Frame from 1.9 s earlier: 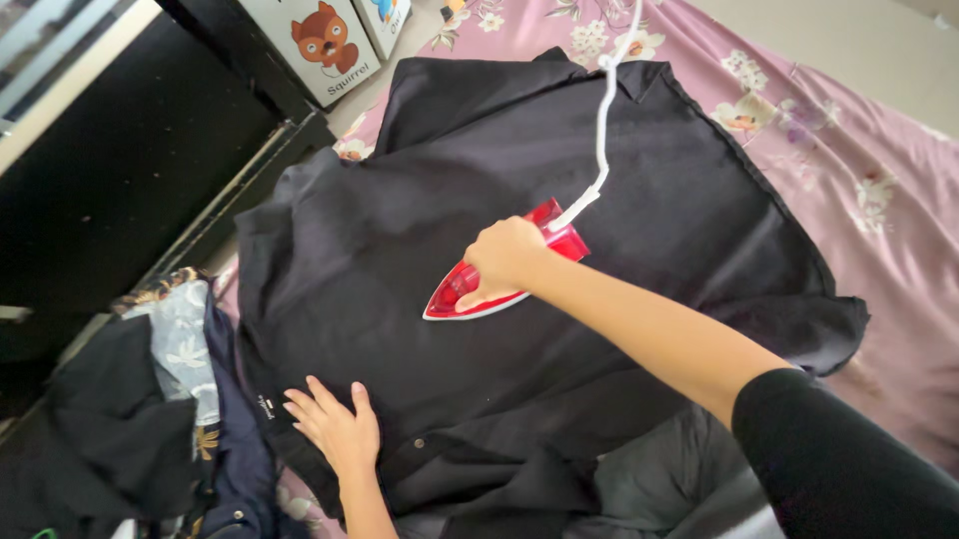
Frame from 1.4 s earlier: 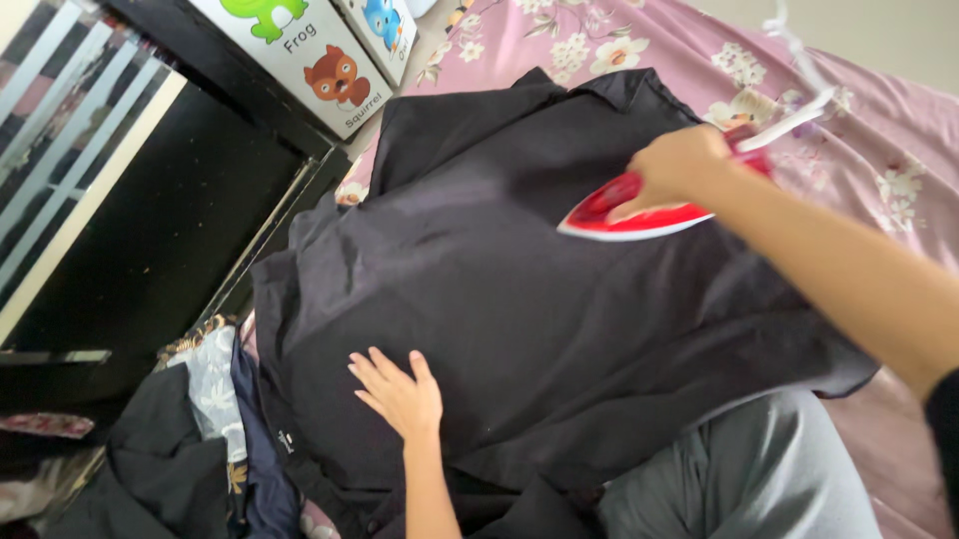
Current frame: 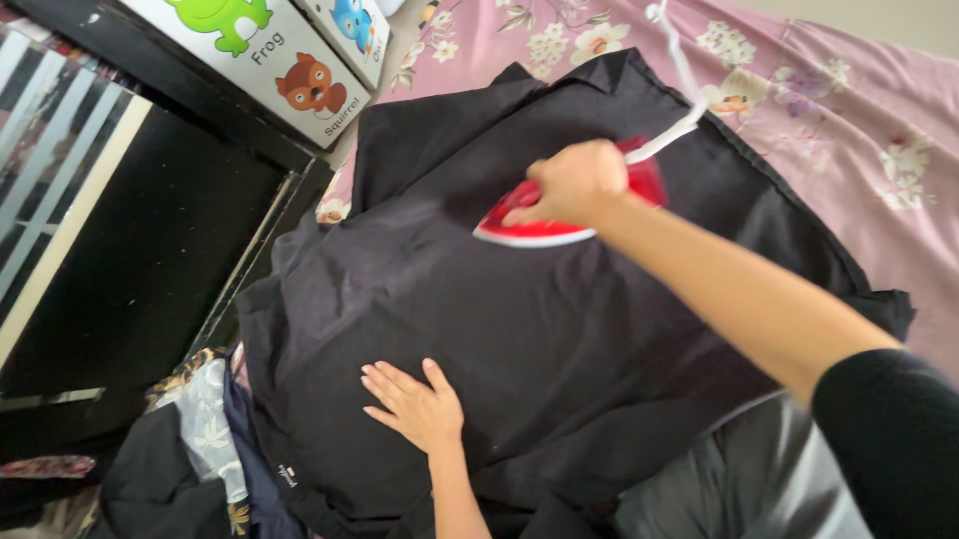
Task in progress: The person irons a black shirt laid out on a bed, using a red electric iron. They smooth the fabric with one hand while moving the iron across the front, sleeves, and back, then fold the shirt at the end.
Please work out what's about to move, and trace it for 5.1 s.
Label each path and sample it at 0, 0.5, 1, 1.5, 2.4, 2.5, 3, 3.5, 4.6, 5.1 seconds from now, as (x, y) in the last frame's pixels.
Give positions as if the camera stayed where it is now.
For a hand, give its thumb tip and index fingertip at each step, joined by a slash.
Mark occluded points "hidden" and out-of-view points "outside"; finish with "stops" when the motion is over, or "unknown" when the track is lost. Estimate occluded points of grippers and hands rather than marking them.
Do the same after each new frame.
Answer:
red electric iron: (572, 204) (745, 137) (487, 254) (562, 211) (562, 260) (527, 296) (584, 266) (739, 169) (508, 269) (936, 136)
black shirt: (539, 307) (539, 307) (539, 307) (539, 307) (539, 307) (539, 307) (539, 307) (539, 307) (539, 307) (548, 288)
left hand: (428, 362)/(376, 363) (428, 365)/(376, 368) (421, 369)/(368, 381) (419, 372)/(369, 379) (397, 427)/(386, 403) (389, 434)/(374, 410) (400, 427)/(384, 409) (409, 419)/(391, 405) (368, 444)/(345, 442) (378, 440)/(354, 457)
right hand: (510, 228)/(541, 187) (677, 144)/(724, 99) (436, 291)/(470, 246) (507, 232)/(542, 194) (533, 300)/(539, 243) (502, 345)/(506, 288) (537, 293)/(561, 241) (705, 158)/(755, 107) (494, 264)/(532, 221) (872, 93)/outside

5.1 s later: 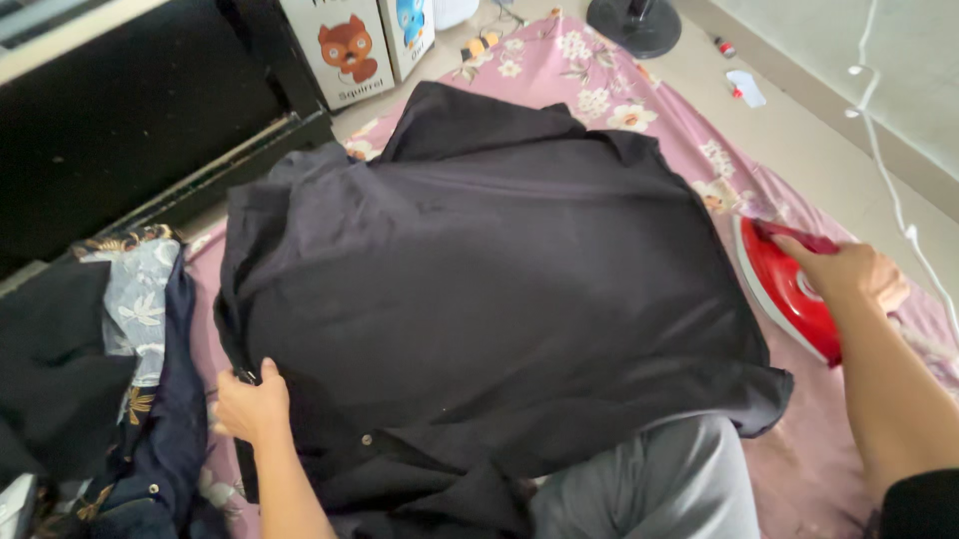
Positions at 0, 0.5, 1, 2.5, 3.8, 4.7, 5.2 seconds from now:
red electric iron: (802, 287) (833, 296) stops
black shirt: (487, 299) (553, 274) (569, 275) (577, 298) (544, 336) (536, 341) (516, 313)
left hand: (272, 362)/(236, 371) (466, 288)/(456, 283) (551, 326)/(558, 297) outside (522, 312)/(497, 310) (556, 410)/(539, 397) (422, 338)/(377, 317)
right hand: (774, 247)/(824, 276) (727, 240)/(774, 214) (574, 312)/(572, 286) (521, 341)/(500, 331) (545, 346)/(560, 281) (495, 380)/(458, 356) (661, 279)/(677, 248)

